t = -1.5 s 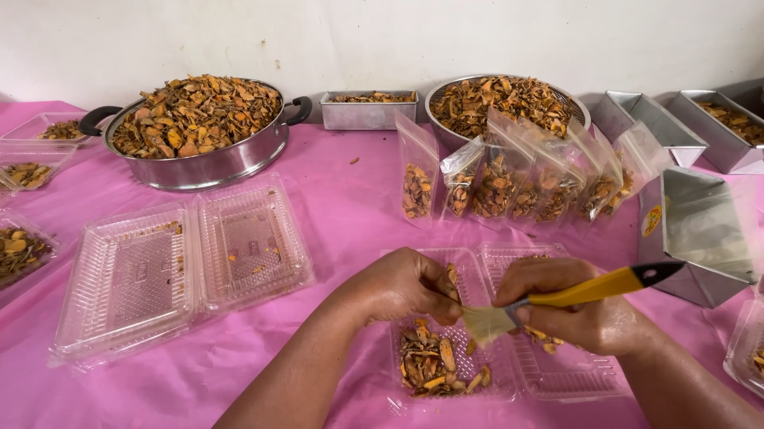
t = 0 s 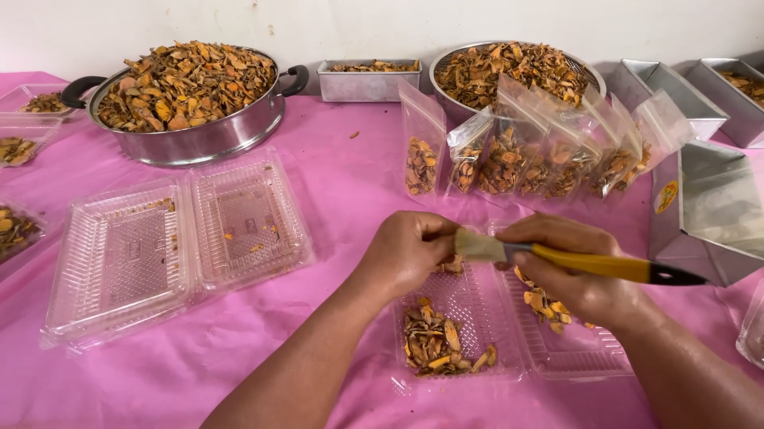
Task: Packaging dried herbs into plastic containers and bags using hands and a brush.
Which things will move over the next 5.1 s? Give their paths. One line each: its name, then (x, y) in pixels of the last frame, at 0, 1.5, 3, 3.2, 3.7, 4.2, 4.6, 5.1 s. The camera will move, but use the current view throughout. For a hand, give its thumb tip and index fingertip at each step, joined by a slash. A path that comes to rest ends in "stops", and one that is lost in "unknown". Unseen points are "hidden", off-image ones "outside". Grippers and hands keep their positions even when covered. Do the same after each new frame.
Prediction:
yellow-handled paintbrush: (579, 262) (607, 241) (594, 235) (599, 236) (600, 236) (552, 290) (594, 239) (604, 239)
left hand: (461, 243)/(467, 242) (457, 319)/(476, 320) (435, 245)/(439, 243) (426, 275)/(436, 287) (420, 311)/(418, 320) (447, 268)/(452, 260) (453, 248)/(453, 239) (471, 302)/(487, 292)
right hand: (517, 254)/(503, 235) (533, 231)/(525, 212) (528, 230)/(519, 212) (531, 229)/(521, 213) (531, 229)/(523, 213) (498, 287)/(482, 268) (532, 224)/(525, 206) (538, 222)/(529, 204)

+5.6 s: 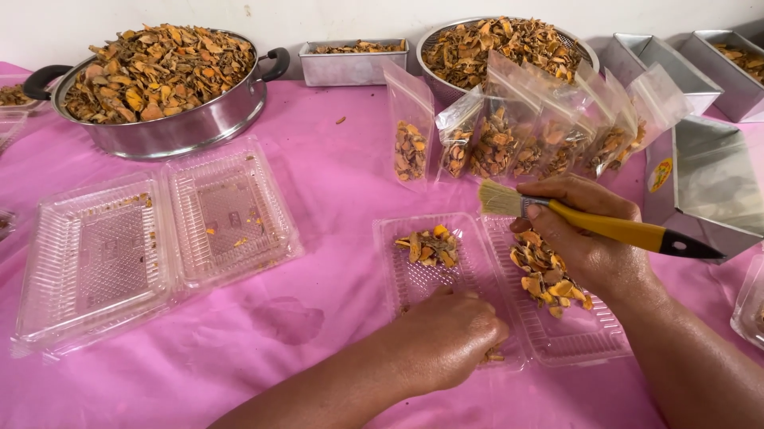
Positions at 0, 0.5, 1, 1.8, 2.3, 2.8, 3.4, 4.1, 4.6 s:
yellow-handled paintbrush: (597, 224) (600, 222) (564, 260) (579, 238) (581, 234) (608, 231) (595, 220) (582, 220) (595, 214)
left hand: (463, 343)/(469, 359) (469, 353)/(464, 366) (456, 236)/(458, 229) (420, 332)/(442, 323) (415, 332)/(431, 343) (450, 251)/(454, 232) (457, 252)/(461, 230) (419, 235)/(444, 211) (422, 358)/(448, 339)
right hand: (529, 207)/(519, 191) (531, 205)/(522, 189) (505, 254)/(490, 230) (514, 229)/(502, 213) (514, 227)/(504, 209) (531, 218)/(521, 201) (526, 228)/(507, 216) (519, 227)/(501, 221) (526, 217)/(511, 206)

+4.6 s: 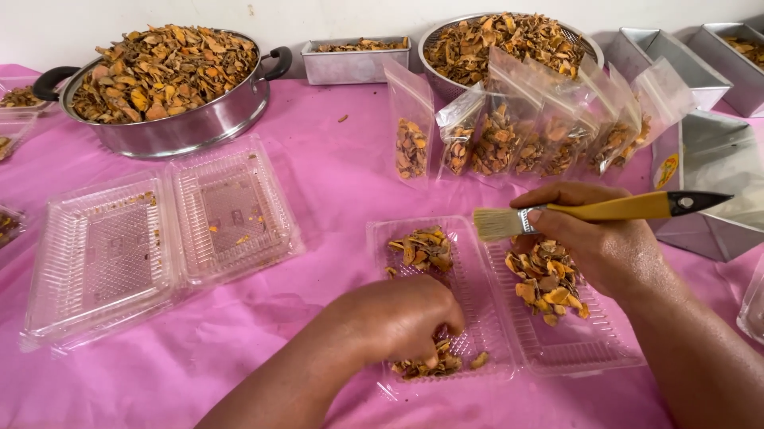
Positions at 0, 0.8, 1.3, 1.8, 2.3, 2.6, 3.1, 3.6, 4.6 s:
yellow-handled paintbrush: (599, 212) (606, 205) (584, 250) (588, 235) (599, 217) (612, 214) (609, 218) (607, 217) (598, 237)
dried orange herb slice: hidden (426, 367) (456, 263) (459, 254) hidden hidden hidden hidden hidden
left hand: (425, 356)/(451, 337) (433, 344)/(453, 348) (447, 262)/(455, 251) (448, 248)/(457, 240) (422, 233)/(437, 224) (426, 257)/(456, 245) (412, 344)/(454, 370) (426, 351)/(430, 360) (441, 233)/(450, 210)
right hand: (529, 215)/(514, 204) (536, 213)/(521, 198) (520, 268)/(500, 258) (523, 239)/(507, 224) (527, 213)/(513, 198) (533, 208)/(520, 193) (530, 211)/(516, 196) (531, 208)/(517, 195) (524, 228)/(512, 214)

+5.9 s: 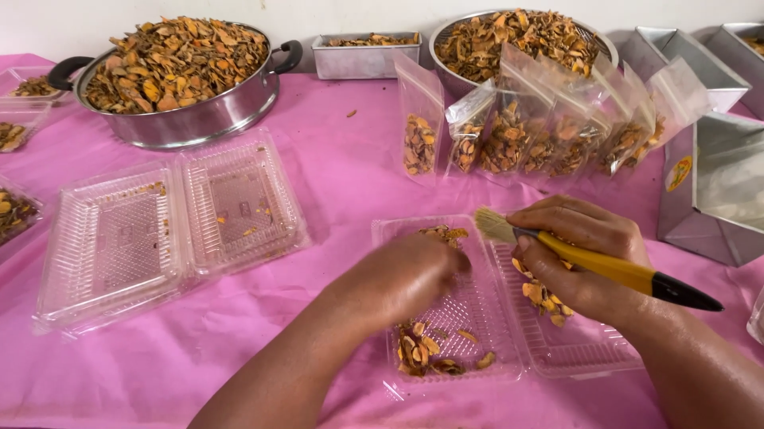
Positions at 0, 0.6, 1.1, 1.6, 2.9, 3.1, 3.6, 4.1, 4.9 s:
yellow-handled paintbrush: (592, 262) (585, 268) (587, 270) (586, 269) (536, 260) (545, 251) (593, 248) (565, 265) (558, 266)
left hand: (442, 300)/(472, 277) (429, 350)/(446, 365) (435, 353)/(448, 360) (421, 357)/(432, 359) (420, 240)/(441, 240) (450, 263)/(467, 271) (459, 278)/(473, 287) (426, 219)/(433, 222) (418, 347)/(432, 345)
right hand: (520, 237)/(514, 222) (517, 244)/(508, 228) (518, 242)/(508, 229) (517, 242)/(508, 229) (491, 251)/(482, 240) (500, 239)/(489, 229) (522, 231)/(515, 209) (507, 245)/(497, 228) (512, 242)/(504, 236)

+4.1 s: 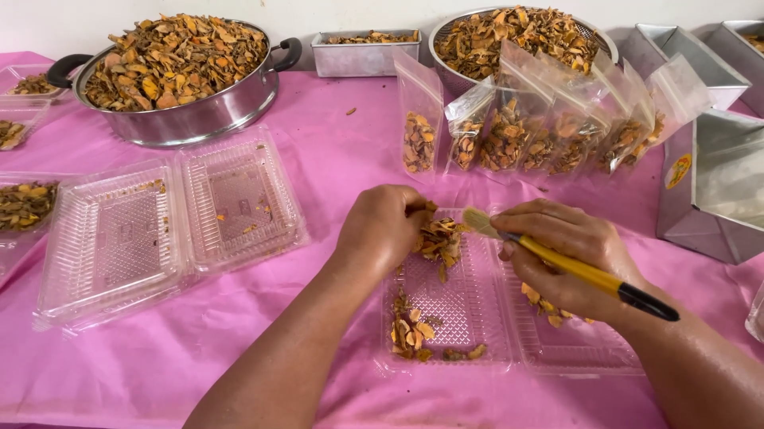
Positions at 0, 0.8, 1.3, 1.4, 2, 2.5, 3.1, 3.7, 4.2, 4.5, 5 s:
yellow-handled paintbrush: (566, 263) (559, 264) (571, 260) (574, 256) (554, 290) (562, 279) (562, 238) (563, 236) (555, 248) (557, 248) (574, 240)
dried orange herb slice: hidden hidden hidden (436, 320) (427, 248) (436, 253) hidden hidden hidden hidden hidden
left hand: (427, 217)/(434, 220) (418, 345)/(432, 343) (431, 336)/(438, 333) (439, 322)/(446, 315) (430, 247)/(423, 251) (439, 244)/(432, 250) (403, 227)/(411, 223) (384, 236)/(389, 244) (407, 322)/(408, 335) (415, 323)/(418, 335) (419, 327)/(424, 336)
right hand: (508, 243)/(498, 225) (513, 240)/(505, 234) (517, 238)/(510, 233) (515, 240)/(510, 235) (493, 297)/(482, 287) (499, 282)/(485, 272) (511, 226)/(499, 213) (512, 227)/(500, 214) (502, 236)/(494, 225) (503, 234)/(495, 224) (513, 232)/(502, 221)

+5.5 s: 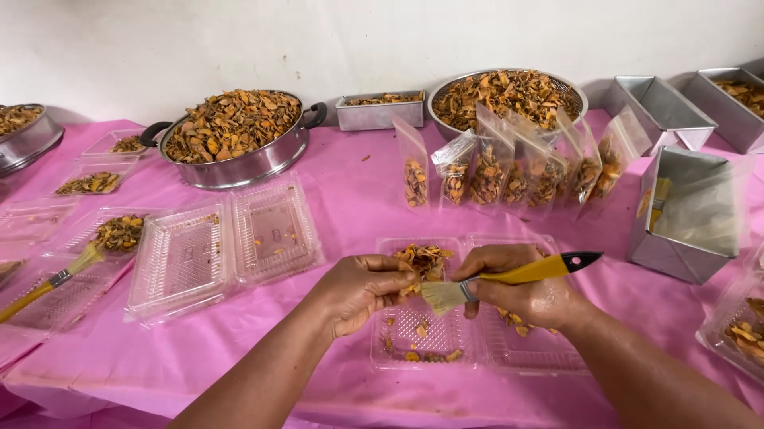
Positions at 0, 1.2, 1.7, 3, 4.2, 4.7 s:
yellow-handled paintbrush: (511, 276) (521, 241) (525, 240) (530, 241) (526, 244) (528, 250)
dried orange herb slice: (411, 287) (405, 231) hidden hidden hidden hidden
small pale herb slice: hidden (420, 331) (420, 331) (420, 331) (418, 330) (422, 289)
left hand: (413, 281)/(411, 273) (411, 242)/(416, 231) (419, 261)/(423, 261) (416, 316)/(424, 313) (414, 330)/(426, 332) (418, 301)/(419, 296)
right hand: (469, 285)/(458, 277) (483, 251)/(468, 244) (485, 245)/(471, 235) (479, 248)/(466, 239) (480, 244)/(467, 233) (475, 253)/(461, 243)

